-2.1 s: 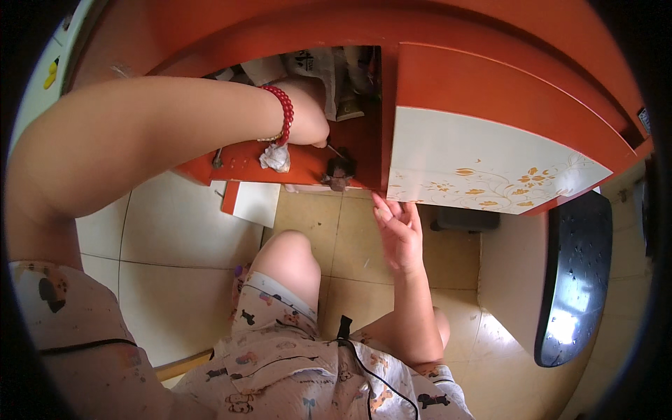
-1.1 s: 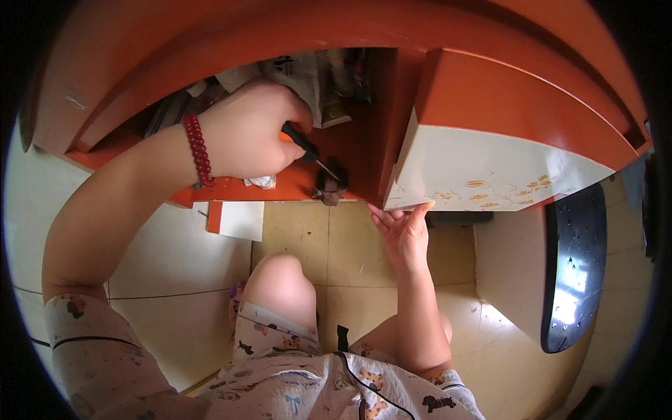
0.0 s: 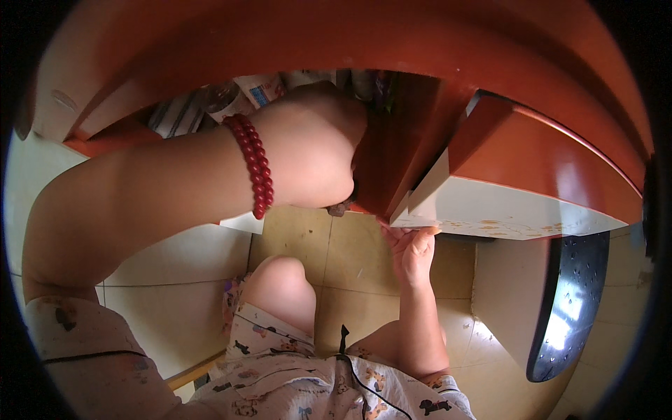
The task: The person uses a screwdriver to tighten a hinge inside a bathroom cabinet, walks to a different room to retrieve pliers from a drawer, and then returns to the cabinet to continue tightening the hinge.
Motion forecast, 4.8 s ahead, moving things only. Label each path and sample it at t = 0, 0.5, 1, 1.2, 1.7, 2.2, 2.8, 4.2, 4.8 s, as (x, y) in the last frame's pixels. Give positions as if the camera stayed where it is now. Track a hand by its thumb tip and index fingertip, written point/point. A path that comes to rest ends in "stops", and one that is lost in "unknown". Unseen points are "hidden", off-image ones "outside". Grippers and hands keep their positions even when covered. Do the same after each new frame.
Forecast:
black and orange screwdriver: hidden (286, 163) (275, 170) (281, 173) (302, 184) (315, 168) (299, 170) (288, 174) (300, 174)
rusty metal cabinet hinge: (338, 208) (338, 208) (338, 208) (338, 208) (338, 208) (338, 208) (338, 208) (338, 208) (339, 193)
left hand: (323, 163)/(323, 151) (273, 163)/(270, 150) (266, 169)/(263, 153) (269, 177)/(266, 162) (274, 186)/(281, 179) (287, 160)/(292, 152) (276, 177)/(265, 165) (270, 175)/(258, 167) (289, 173)/(302, 161)
right hand: (440, 228)/(406, 203) (441, 229)/(415, 198) (444, 231)/(417, 204) (444, 230)/(417, 203) (444, 228)/(413, 204) (441, 223)/(410, 205) (434, 225)/(408, 202) (435, 229)/(412, 213) (347, 214)/(345, 222)

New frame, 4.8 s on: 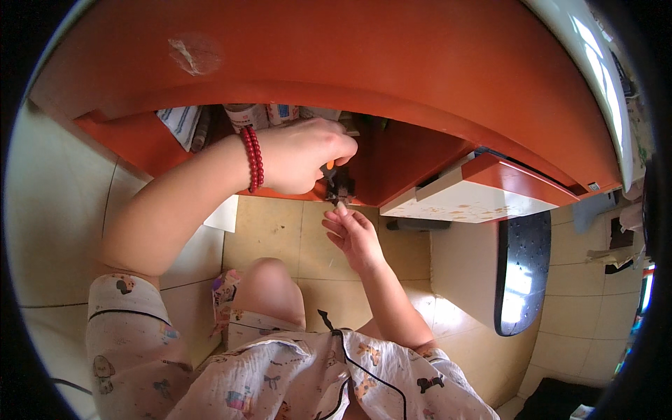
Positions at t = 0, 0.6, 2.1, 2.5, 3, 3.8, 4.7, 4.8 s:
black and orange screwdriver: (329, 173) hidden (265, 182) (283, 225) (417, 282) (427, 281) (294, 237) (296, 234)
left hand: (318, 172)/(331, 163) (337, 160)/(337, 157) (256, 182)/(243, 177) (261, 243)/(258, 231) (354, 336)/(351, 326) (408, 303)/(411, 278) (291, 246)/(291, 254) (293, 242)/(291, 251)
right hand: (344, 206)/(336, 214) (347, 197)/(341, 204) (343, 215)/(344, 207) (356, 250)/(357, 246) (421, 273)/(414, 255) (505, 244)/(498, 246) (340, 214)/(336, 210) (342, 213)/(338, 213)

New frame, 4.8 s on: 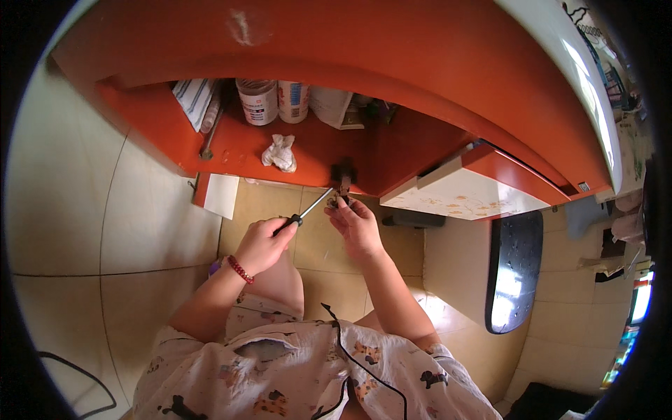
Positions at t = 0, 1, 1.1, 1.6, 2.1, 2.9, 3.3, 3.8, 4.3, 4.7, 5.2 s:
black and orange screwdriver: (297, 218) (302, 214) (303, 215) (303, 216) (298, 210) (306, 216) (307, 209) (302, 215) stops
left hand: (294, 226)/(291, 235) (305, 222)/(291, 230) (307, 223)/(292, 231) (306, 224)/(293, 233) (302, 218)/(286, 229) (311, 222)/(296, 234) (310, 215)/(303, 232) (304, 222)/(292, 238) stops
right hand: (342, 201)/(338, 202) (346, 205)/(341, 203) (360, 199)/(354, 194) (367, 193)/(363, 187) (369, 193)/(366, 186) (368, 190)/(359, 189) (366, 189)/(361, 188) (360, 190)/(359, 191) stops

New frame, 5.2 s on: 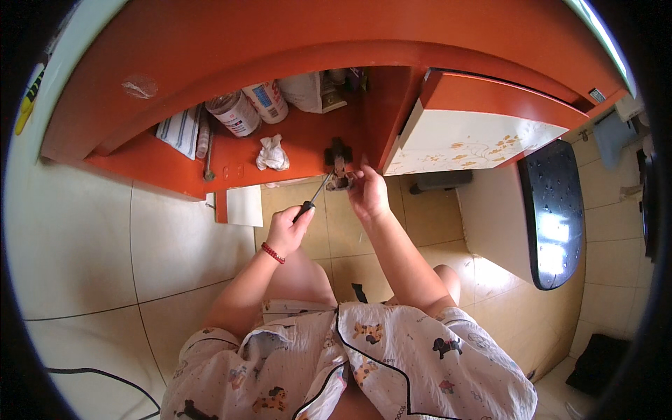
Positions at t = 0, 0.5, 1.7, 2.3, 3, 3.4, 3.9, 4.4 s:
black and orange screwdriver: (308, 206) (300, 201) (297, 199) (297, 201) (290, 197) (299, 205) (292, 189) (309, 207)
left hand: (311, 212)/(306, 225) (306, 207)/(295, 218) (300, 207)/(292, 217) (299, 208)/(295, 215) (291, 204)/(284, 216) (297, 208)/(298, 220) (295, 198)/(284, 212) (313, 209)/(310, 227)
right hand: (362, 164)/(362, 168) (362, 164)/(361, 161) (359, 162)/(357, 163) (359, 162)/(357, 164) (352, 165)/(351, 154) (355, 161)/(350, 154) (358, 163)/(355, 162) (362, 162)/(360, 166)

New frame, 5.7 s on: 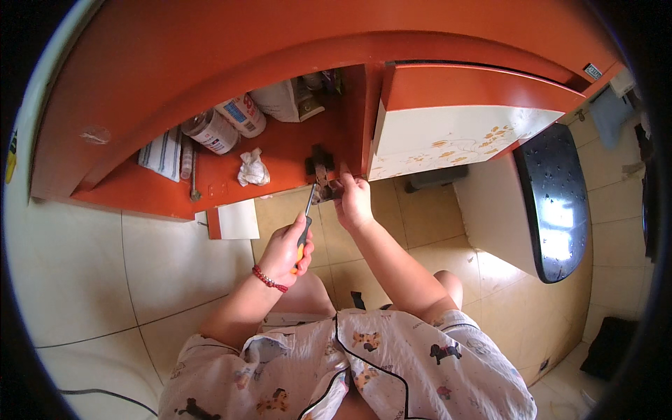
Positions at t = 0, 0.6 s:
left hand: (301, 215)/(309, 237) (300, 204)/(309, 223)

